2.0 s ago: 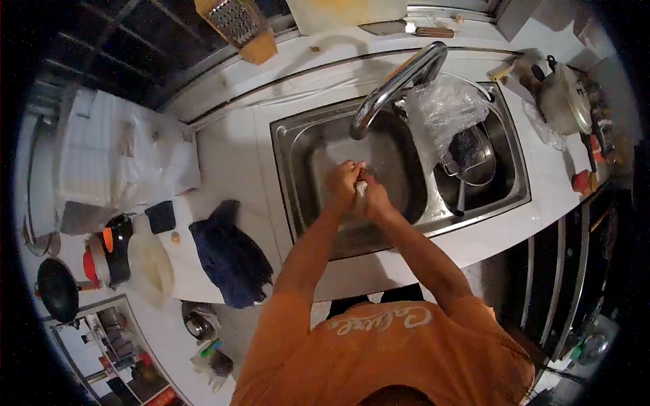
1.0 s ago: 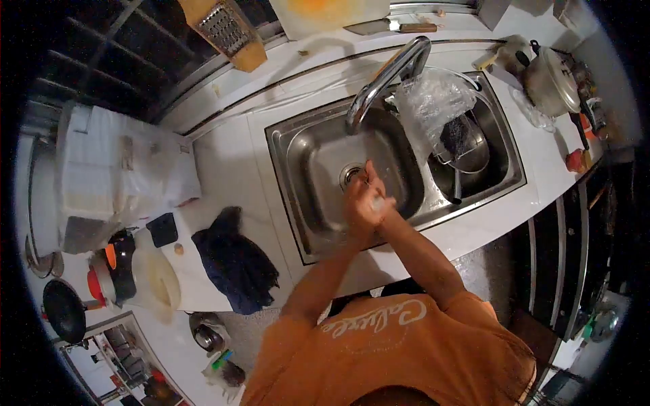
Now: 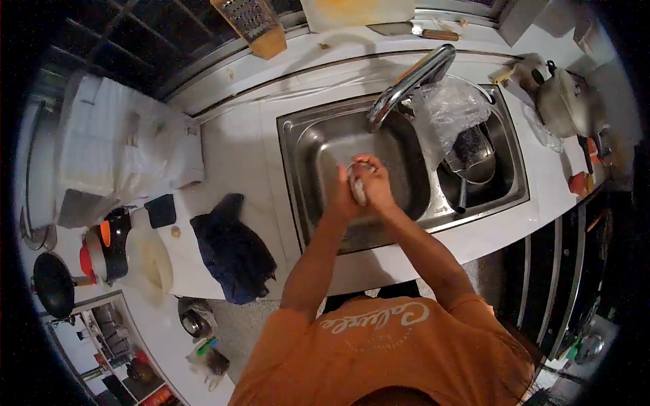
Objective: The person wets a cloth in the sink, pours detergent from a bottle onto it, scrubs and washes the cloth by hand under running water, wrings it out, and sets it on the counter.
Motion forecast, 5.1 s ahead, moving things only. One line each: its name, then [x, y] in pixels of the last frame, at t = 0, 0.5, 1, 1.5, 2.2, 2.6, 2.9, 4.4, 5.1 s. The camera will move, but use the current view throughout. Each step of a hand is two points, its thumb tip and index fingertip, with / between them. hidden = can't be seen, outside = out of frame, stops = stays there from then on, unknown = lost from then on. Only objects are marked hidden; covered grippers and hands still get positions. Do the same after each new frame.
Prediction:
white cloth with dark trim: [359, 187] [367, 187] [369, 172] [353, 156] [335, 164] [352, 156] [357, 161] [367, 176] [361, 173]
left hand: [332, 173]/[361, 161] [369, 187]/[379, 195] [387, 180]/[383, 176] [351, 162]/[345, 167] [327, 161]/[333, 146] [332, 143]/[347, 133] [336, 162]/[335, 156] [371, 156]/[370, 153] [361, 175]/[363, 166]
right hand: [355, 168]/[355, 163] [360, 173]/[352, 162] [357, 154]/[359, 148] [361, 117]/[357, 128] [394, 145]/[397, 122] [378, 152]/[388, 131] [377, 157]/[376, 151] [364, 172]/[367, 165] [375, 160]/[375, 151]

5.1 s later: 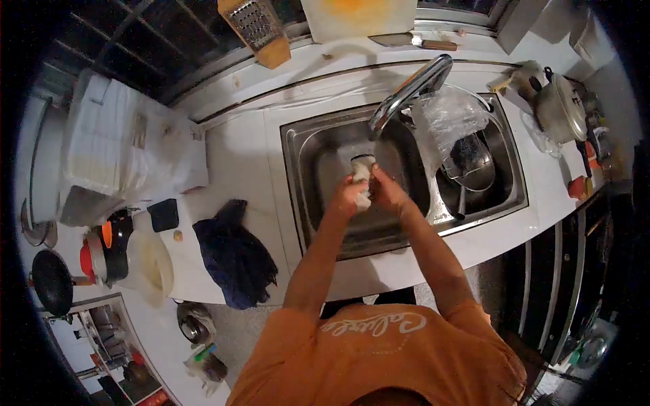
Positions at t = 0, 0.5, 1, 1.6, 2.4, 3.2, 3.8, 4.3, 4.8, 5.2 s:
white cloth with dark trim: [362, 181] [369, 180] [367, 190] [370, 186] [380, 190] [373, 191] [344, 196] [376, 195] [376, 190] hidden
left hand: [362, 182]/[364, 174] [382, 182]/[375, 178] [373, 174]/[364, 180] [363, 179]/[362, 162] [381, 181]/[372, 175] [383, 181]/[371, 172] [341, 191]/[342, 179] [388, 213]/[392, 197] [384, 196]/[383, 190] [376, 194]/[366, 195]
right hand: [375, 168]/[376, 160] [373, 166]/[362, 168] [370, 174]/[357, 177] [382, 160]/[363, 164] [384, 164]/[369, 167] [375, 181]/[364, 186] [350, 206]/[350, 194] [382, 167]/[378, 163] [381, 177]/[366, 179] [373, 185]/[358, 184]

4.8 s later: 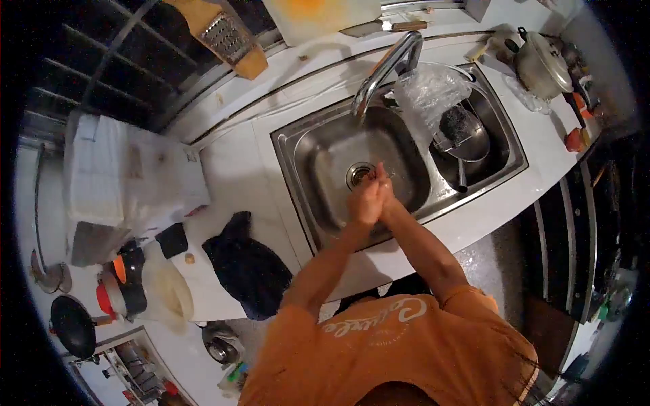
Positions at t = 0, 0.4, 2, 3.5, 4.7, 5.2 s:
white cloth with dark trim: [374, 178] hidden [378, 185] [362, 199] [369, 174] [367, 174]
left hand: [382, 181]/[380, 175] [374, 180]/[365, 183] [385, 190]/[378, 192] [366, 193]/[374, 205] [382, 192]/[379, 169] [368, 181]/[361, 178]
right hand: [376, 164]/[363, 169] [370, 173]/[356, 175] [375, 174]/[365, 183] [360, 196]/[358, 178] [359, 137]/[356, 156] [371, 143]/[372, 149]

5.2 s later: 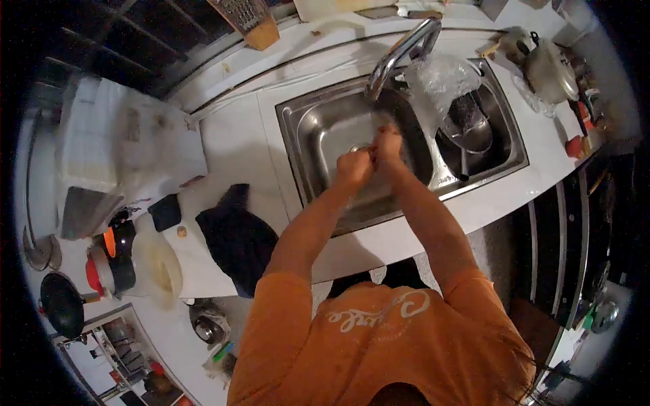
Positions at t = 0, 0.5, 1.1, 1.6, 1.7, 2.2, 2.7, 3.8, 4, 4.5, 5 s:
white cloth with dark trim: [371, 153] [353, 137] [363, 137] [363, 154] [367, 145] [375, 143] [380, 149] [364, 142] [374, 145] [373, 160] [375, 160]
left hand: [373, 160]/[366, 157] [345, 138]/[362, 133] [346, 133]/[344, 132] [377, 131]/[367, 138] [372, 133]/[362, 137] [382, 147]/[374, 150] [383, 167]/[379, 156] [342, 128]/[361, 118] [340, 135]/[356, 130] [381, 143]/[373, 147] [396, 161]/[386, 157]
right hand: [377, 124]/[377, 129] [389, 103]/[402, 81] [381, 128]/[372, 128] [371, 135]/[360, 142] [370, 133]/[363, 142] [365, 140]/[355, 141] [382, 128]/[366, 130] [385, 139]/[369, 144] [408, 127]/[391, 124] [376, 144]/[361, 148] [374, 150]/[364, 157]

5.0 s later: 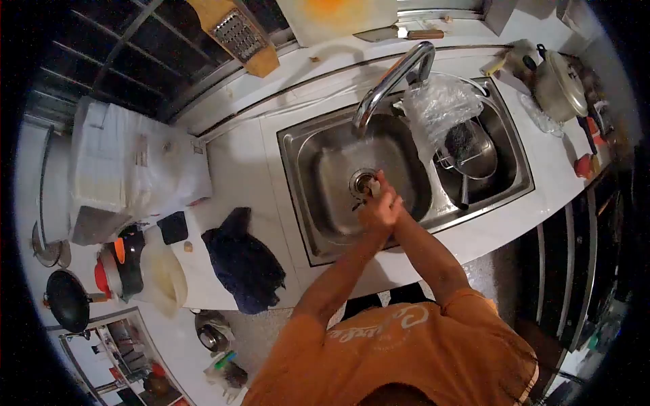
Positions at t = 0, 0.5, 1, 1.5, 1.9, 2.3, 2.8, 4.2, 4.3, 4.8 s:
white cloth with dark trim: [372, 189] [364, 191] [353, 179] [364, 181] [366, 181] [361, 191] [354, 173] [355, 190] [355, 193] [355, 173]
left hand: [391, 192]/[381, 188] [367, 197]/[359, 174] [336, 179]/[325, 159] [381, 191]/[371, 191] [382, 186]/[376, 181] [353, 168]/[349, 156] [348, 169]/[343, 159] [359, 186]/[353, 161] [352, 179]/[347, 164] [343, 175]/[339, 157]
right hand: [372, 178]/[363, 184] [371, 180]/[358, 182] [382, 175]/[365, 173] [376, 174]/[365, 178] [363, 185]/[363, 182] [373, 166]/[359, 171] [388, 165]/[372, 168] [366, 191]/[356, 174] [363, 201]/[356, 177] [388, 160]/[362, 154]

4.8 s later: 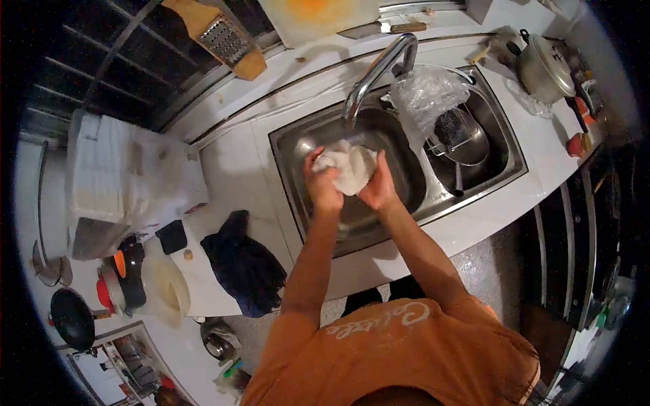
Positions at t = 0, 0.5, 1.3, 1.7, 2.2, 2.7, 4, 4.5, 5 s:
white cloth with dark trim: [347, 166] [368, 179] [343, 183] [355, 183] [340, 176] [345, 177] [358, 189] [351, 193] [359, 204]
left hand: [336, 169]/[331, 151] [366, 172]/[362, 175] [326, 177]/[328, 152] [357, 189]/[352, 171] [332, 168]/[339, 159] [350, 179]/[340, 167] [341, 174]/[369, 176] [345, 206]/[368, 203] [365, 206]/[364, 220]
right hand: [380, 151]/[353, 148] [365, 157]/[348, 165] [372, 167]/[353, 160] [352, 181]/[354, 162] [372, 162]/[343, 167] [360, 153]/[357, 149] [354, 175]/[355, 168] [383, 157]/[332, 140] [325, 175]/[330, 180]

